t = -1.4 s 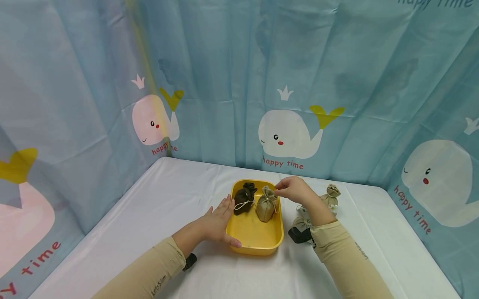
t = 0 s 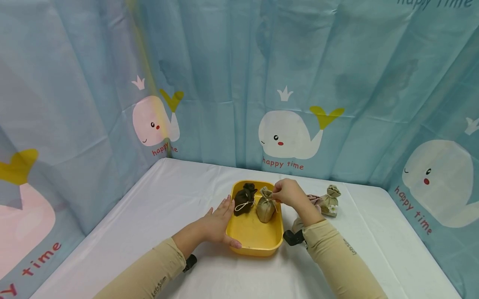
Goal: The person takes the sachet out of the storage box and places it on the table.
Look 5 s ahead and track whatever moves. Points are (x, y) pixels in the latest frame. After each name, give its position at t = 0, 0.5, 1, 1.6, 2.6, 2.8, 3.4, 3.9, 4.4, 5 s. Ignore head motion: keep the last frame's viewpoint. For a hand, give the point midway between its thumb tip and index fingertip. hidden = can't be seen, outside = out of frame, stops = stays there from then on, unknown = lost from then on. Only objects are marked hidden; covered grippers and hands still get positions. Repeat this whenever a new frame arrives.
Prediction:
khaki drawstring sachet: (265, 207) (268, 204) (270, 198) (278, 193) (311, 190) (320, 190) (340, 202) (348, 210) (348, 217) (347, 224)
right hand: (269, 198) (270, 193) (273, 188) (282, 181) (318, 177) (328, 177) (350, 190) (357, 200) (357, 208) (355, 216)

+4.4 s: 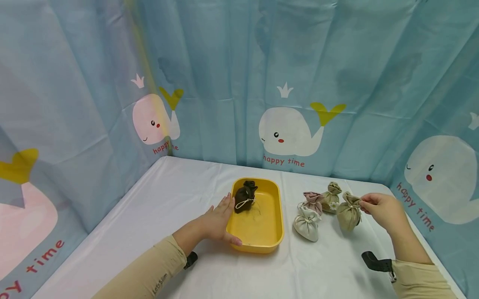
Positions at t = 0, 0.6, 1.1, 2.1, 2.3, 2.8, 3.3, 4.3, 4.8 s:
right hand: (358, 205) (356, 213) (353, 210) (347, 196) (339, 190) (309, 177) (274, 182) (249, 197) (248, 198)

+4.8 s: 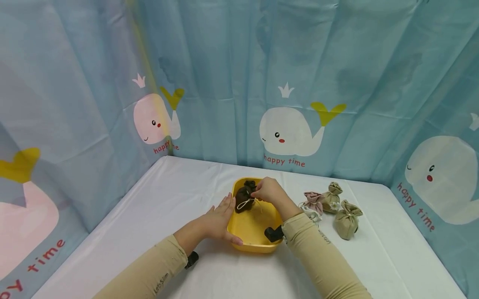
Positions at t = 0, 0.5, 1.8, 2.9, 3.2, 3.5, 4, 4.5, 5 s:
dark brown drawstring sachet: (245, 197) (245, 196) (255, 195) (306, 176) (320, 178) (334, 184) (341, 201) (337, 207) (334, 215)
right hand: (249, 198) (252, 196) (261, 186) (318, 166) (333, 168) (348, 175) (353, 192) (348, 201) (344, 209)

